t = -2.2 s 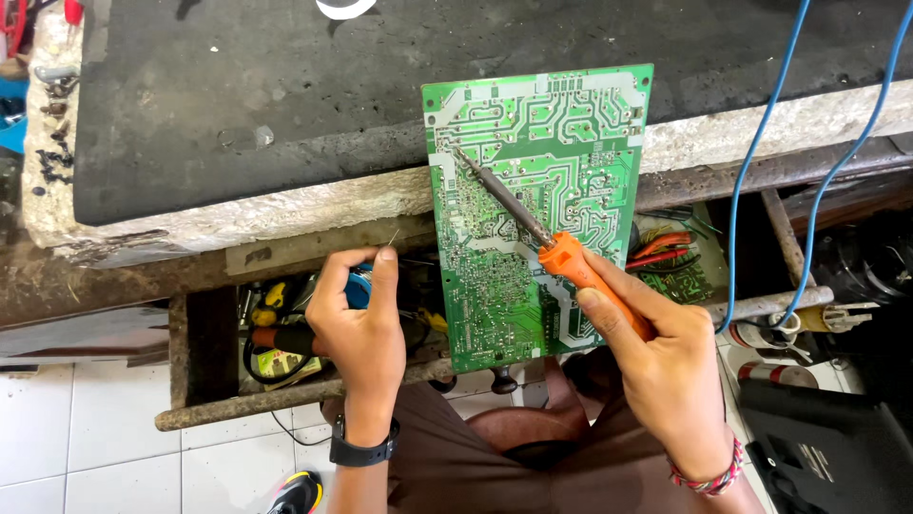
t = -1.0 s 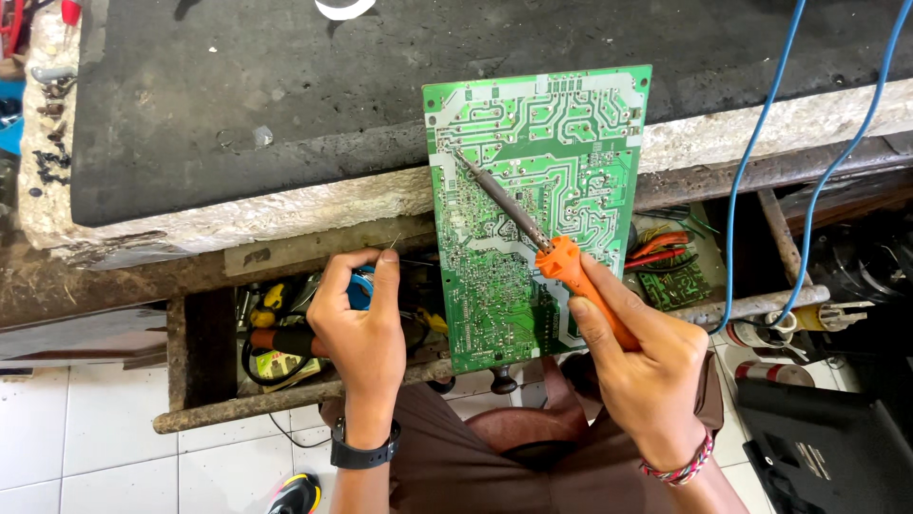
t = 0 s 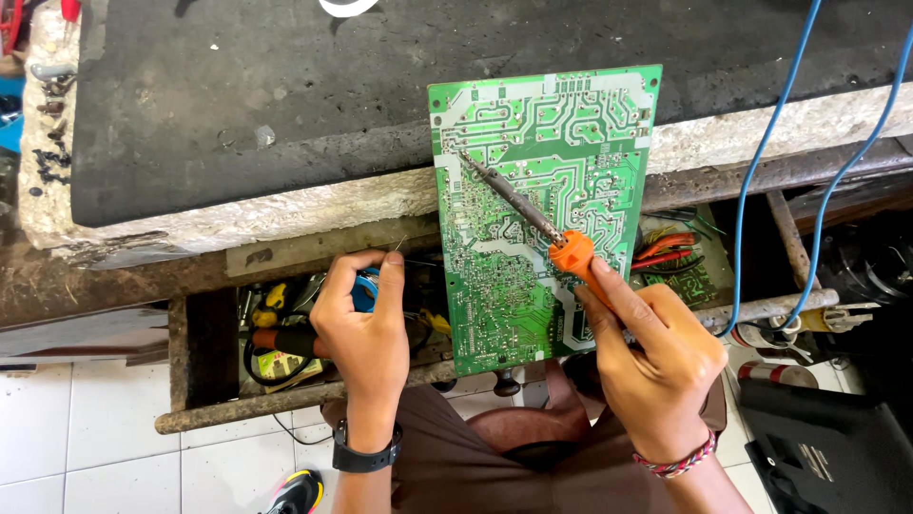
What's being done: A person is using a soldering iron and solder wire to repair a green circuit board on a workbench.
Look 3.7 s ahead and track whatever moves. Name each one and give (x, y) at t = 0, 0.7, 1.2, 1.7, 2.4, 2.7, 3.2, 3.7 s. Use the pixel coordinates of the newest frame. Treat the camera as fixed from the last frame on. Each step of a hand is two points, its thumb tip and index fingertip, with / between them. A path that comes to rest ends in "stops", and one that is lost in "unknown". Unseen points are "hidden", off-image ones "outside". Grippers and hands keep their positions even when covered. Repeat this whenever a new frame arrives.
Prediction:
green circuit board: (539, 220) (539, 220) (539, 220) (539, 220) (539, 220) (537, 230) (545, 246) (550, 232)
orange soldering iron: (573, 254) (574, 264) (564, 265) (569, 265) (622, 244) (663, 232) (737, 183) (712, 173)
blue spool of solder wire: (365, 290) (367, 291) (367, 290) (369, 289) (370, 286) (383, 304) (405, 260) (377, 109)
left hand: (392, 257)/(393, 268) (392, 259)/(393, 269) (393, 257)/(396, 269) (395, 256)/(397, 269) (398, 253)/(396, 272) (442, 285)/(408, 306) (462, 207)/(421, 264) (451, 80)/(414, 127)
right hand: (588, 286)/(600, 264) (586, 306)/(608, 271) (578, 312)/(596, 270) (592, 310)/(593, 265) (641, 291)/(611, 281) (624, 263)/(642, 288) (651, 234)/(686, 266) (630, 230)/(683, 254)

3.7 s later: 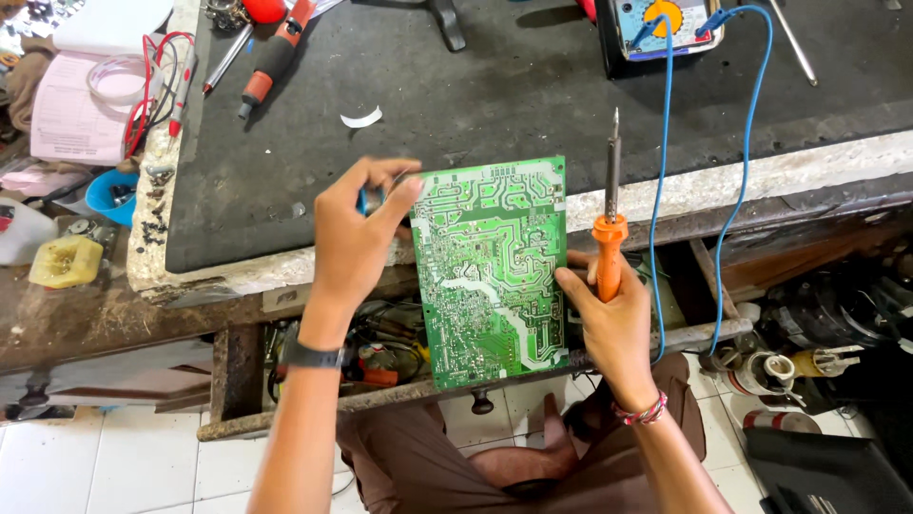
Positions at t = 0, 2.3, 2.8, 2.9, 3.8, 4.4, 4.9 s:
green circuit board: (492, 274) (480, 140) stops
orange soldering iron: (611, 231) (608, 35) (578, 38) (541, 52) outside outside outside
blue spool of solder wire: (371, 200) (349, 366) (372, 88) (370, 66) (399, 88) (387, 44) (377, 49)
left hand: (415, 182)/(394, 210) (423, 357)/(400, 380) (401, 83)/(381, 101) (397, 63)/(368, 84) (422, 74)/(411, 76) (423, 51)/(409, 37) (398, 49)/(402, 35)
right hand: (561, 273)/(597, 290) (546, 126)/(584, 120) (529, 116)/(560, 114) (526, 108)/(555, 111) (436, 43)/(481, 20) (444, 40)/(471, 27) (455, 26)/(487, 21)

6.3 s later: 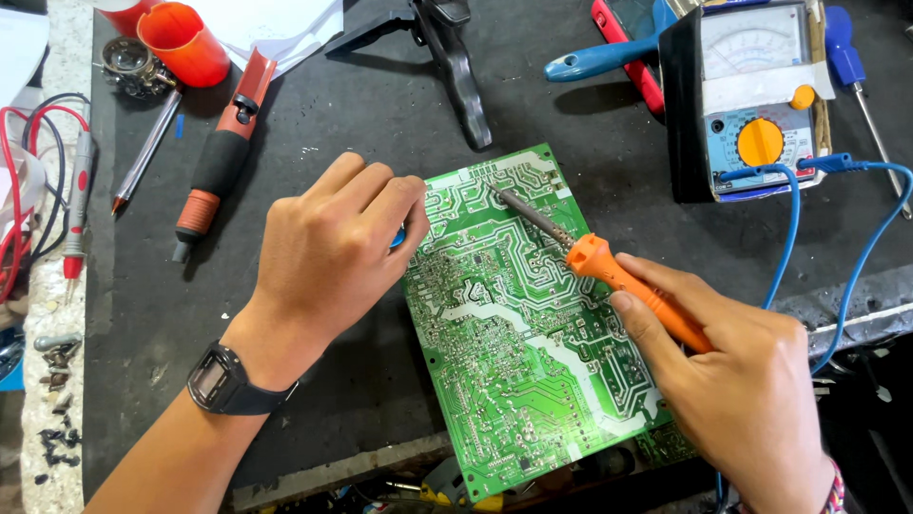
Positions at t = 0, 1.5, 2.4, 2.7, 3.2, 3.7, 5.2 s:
orange soldering iron: (592, 258) (578, 251) (574, 254) (576, 253) (575, 252) (576, 252) (616, 260)
blue spool of solder wire: (398, 236) (418, 226) (415, 224) (418, 225) (417, 224) (417, 224) (395, 199)
left hand: (404, 182)/(400, 210) (422, 175)/(418, 206) (419, 173)/(419, 200) (421, 175)/(418, 205) (422, 173)/(421, 202) (421, 173)/(419, 205) (403, 173)/(404, 186)
right hand: (620, 305)/(624, 262) (612, 297)/(600, 252) (606, 304)/(591, 248) (605, 303)/(592, 246) (604, 306)/(591, 252) (606, 307)/(594, 254) (645, 317)/(654, 266)

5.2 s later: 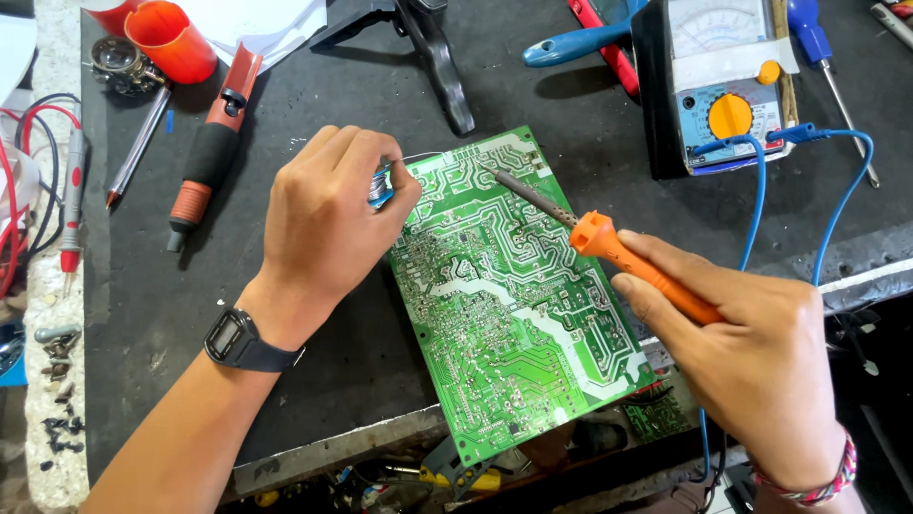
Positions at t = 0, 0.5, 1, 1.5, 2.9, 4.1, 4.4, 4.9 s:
orange soldering iron: (595, 236) (575, 234) (560, 232) (559, 232) (560, 233) (583, 233) (575, 249) (570, 254)
blue spool of solder wire: (379, 186) (393, 191) (393, 191) (394, 192) (391, 192) (387, 194) (391, 196) (393, 198)
left hand: (386, 160)/(387, 172) (395, 166)/(397, 187) (393, 167)/(393, 186) (393, 167)/(395, 186) (393, 167)/(394, 188) (395, 165)/(398, 187) (397, 170)/(399, 193) (398, 170)/(401, 195)
right hand: (624, 289)/(631, 240) (600, 285)/(608, 234) (589, 281)/(592, 232) (587, 282)/(589, 234) (588, 282)/(586, 236) (607, 286)/(614, 235) (603, 301)/(607, 251) (596, 307)/(601, 258)

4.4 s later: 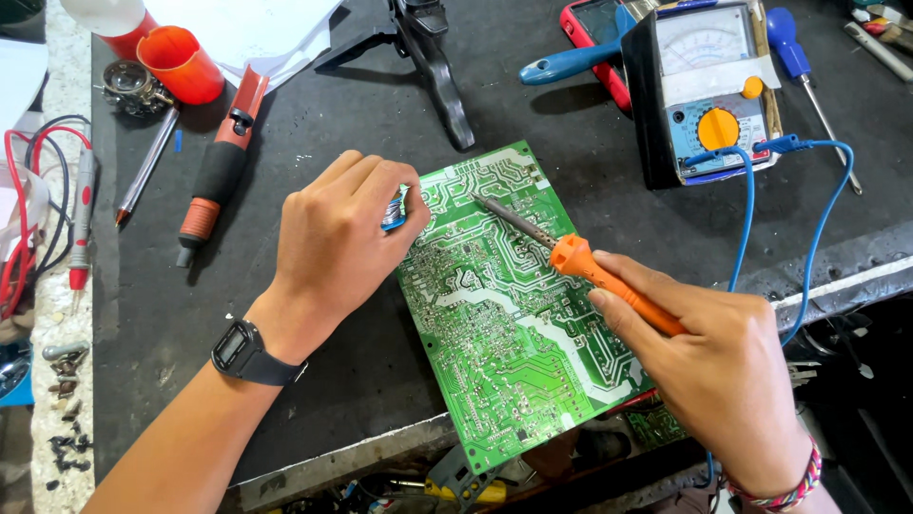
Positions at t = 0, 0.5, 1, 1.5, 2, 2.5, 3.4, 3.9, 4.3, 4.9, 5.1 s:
orange soldering iron: (572, 256) (567, 260) (550, 271) (545, 274) (541, 277) (541, 277) (541, 278) (539, 277) (538, 279) (578, 261) (570, 265)
blue spool of solder wire: (394, 208) (396, 210) (400, 215) (400, 217) (408, 219) (409, 218) (411, 220) (417, 220) (391, 200) (361, 181) (363, 183)
left hand: (399, 183)/(402, 205) (400, 183)/(404, 207) (404, 187)/(407, 210) (405, 188)/(407, 210) (412, 190)/(413, 211) (415, 189)/(415, 211) (418, 191)/(417, 209) (422, 190)/(419, 212) (398, 181)/(399, 195) (366, 164)/(374, 175) (370, 166)/(374, 177)
right hand: (600, 305)/(602, 257) (594, 311)/(597, 264) (580, 326)/(571, 284) (571, 333)/(552, 276) (571, 340)/(544, 279) (571, 342)/(547, 282) (570, 340)/(546, 282) (569, 342)/(549, 284) (563, 341)/(546, 284) (604, 308)/(608, 263) (599, 311)/(597, 269)

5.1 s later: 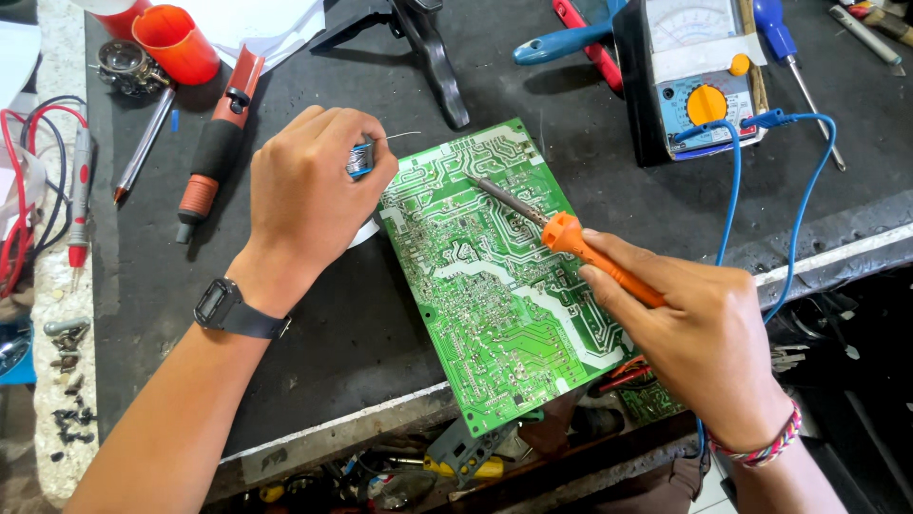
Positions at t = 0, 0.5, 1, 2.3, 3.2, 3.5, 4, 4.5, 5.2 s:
orange soldering iron: (564, 234) (563, 230) (571, 220) (563, 212) (569, 196) (572, 192) (567, 206) stops
right hand: (592, 278)/(590, 238) (591, 273)/(587, 233) (597, 265)/(597, 222) (593, 250)/(588, 203) (602, 223)/(588, 181) (608, 227)/(603, 182) (599, 242)/(592, 199) stops

